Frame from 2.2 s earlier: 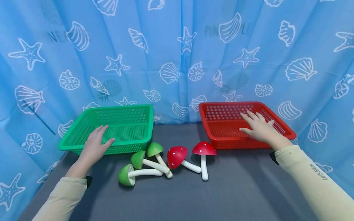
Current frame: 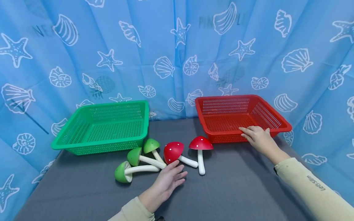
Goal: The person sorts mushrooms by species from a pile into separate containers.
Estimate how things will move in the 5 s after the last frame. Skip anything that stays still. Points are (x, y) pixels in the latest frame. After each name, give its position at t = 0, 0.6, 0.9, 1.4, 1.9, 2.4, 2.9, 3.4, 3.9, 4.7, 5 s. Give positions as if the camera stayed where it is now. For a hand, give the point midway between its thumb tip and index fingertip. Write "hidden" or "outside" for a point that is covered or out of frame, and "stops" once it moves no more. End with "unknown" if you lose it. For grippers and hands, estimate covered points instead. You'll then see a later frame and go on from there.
red-capped toy mushroom: (178, 155) (178, 155) (178, 155) (179, 153) (179, 149) (179, 143) (184, 132) (190, 127) (199, 119) (210, 112) (215, 113)
left hand: (184, 164) (182, 162) (181, 160) (184, 155) (185, 151) (184, 145) (188, 134) (194, 128) (203, 120) (215, 113) (219, 113)

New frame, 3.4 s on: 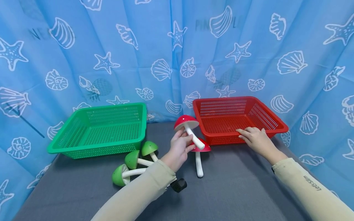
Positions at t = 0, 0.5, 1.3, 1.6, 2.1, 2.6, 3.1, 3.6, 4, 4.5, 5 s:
red-capped toy mushroom: (188, 128) (196, 121) (207, 114) (212, 115) (213, 113) (213, 119) (213, 116) (212, 119) stops
left hand: (192, 130) (200, 122) (212, 115) (217, 115) (219, 114) (216, 117) (212, 117) (203, 125) (196, 133) (193, 144) (193, 153)

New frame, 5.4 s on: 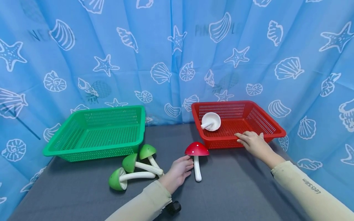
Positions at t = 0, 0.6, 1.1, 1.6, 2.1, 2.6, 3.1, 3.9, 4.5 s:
red-capped toy mushroom: (196, 156) (197, 156) (198, 156) (195, 156) (190, 151) (195, 140) (203, 131) (212, 121) (218, 116)
left hand: (195, 159) (198, 158) (200, 159) (198, 160) (194, 155) (197, 142) (205, 134) (215, 122) (220, 119)

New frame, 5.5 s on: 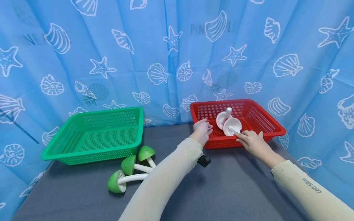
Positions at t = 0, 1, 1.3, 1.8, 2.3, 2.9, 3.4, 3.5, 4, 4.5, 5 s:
left hand: (210, 122) (179, 125) (168, 128) (141, 129) (130, 137) (121, 148) (119, 148) (118, 148) (116, 150) stops
right hand: (239, 138) (236, 137) (231, 134) (218, 131) (205, 133) (188, 140) (176, 146) (175, 147) (168, 149) (163, 152) (158, 157)

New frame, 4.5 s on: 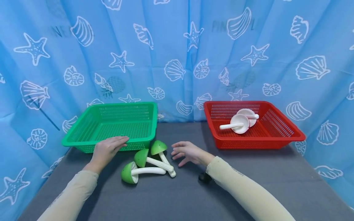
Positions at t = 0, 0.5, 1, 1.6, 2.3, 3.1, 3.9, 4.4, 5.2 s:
green-capped toy mushroom: (160, 152) (160, 152) (160, 155) (166, 152) (171, 132) (156, 117) (141, 112) (134, 112) (128, 127)
right hand: (176, 149) (171, 153) (166, 156) (170, 152) (175, 133) (161, 119) (148, 113) (142, 115) (145, 117)

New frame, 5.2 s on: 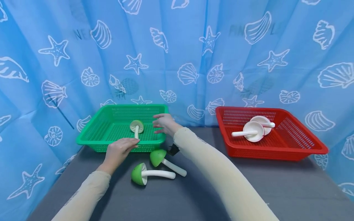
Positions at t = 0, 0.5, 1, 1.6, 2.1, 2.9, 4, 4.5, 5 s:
green-capped toy mushroom: (163, 160) (163, 160) (163, 160) (163, 160) (165, 163) (175, 159) (170, 128) (159, 118) (153, 115)
right hand: (157, 119) (173, 124) (179, 141) (172, 157) (170, 163) (179, 160) (173, 128) (162, 118) (157, 116)

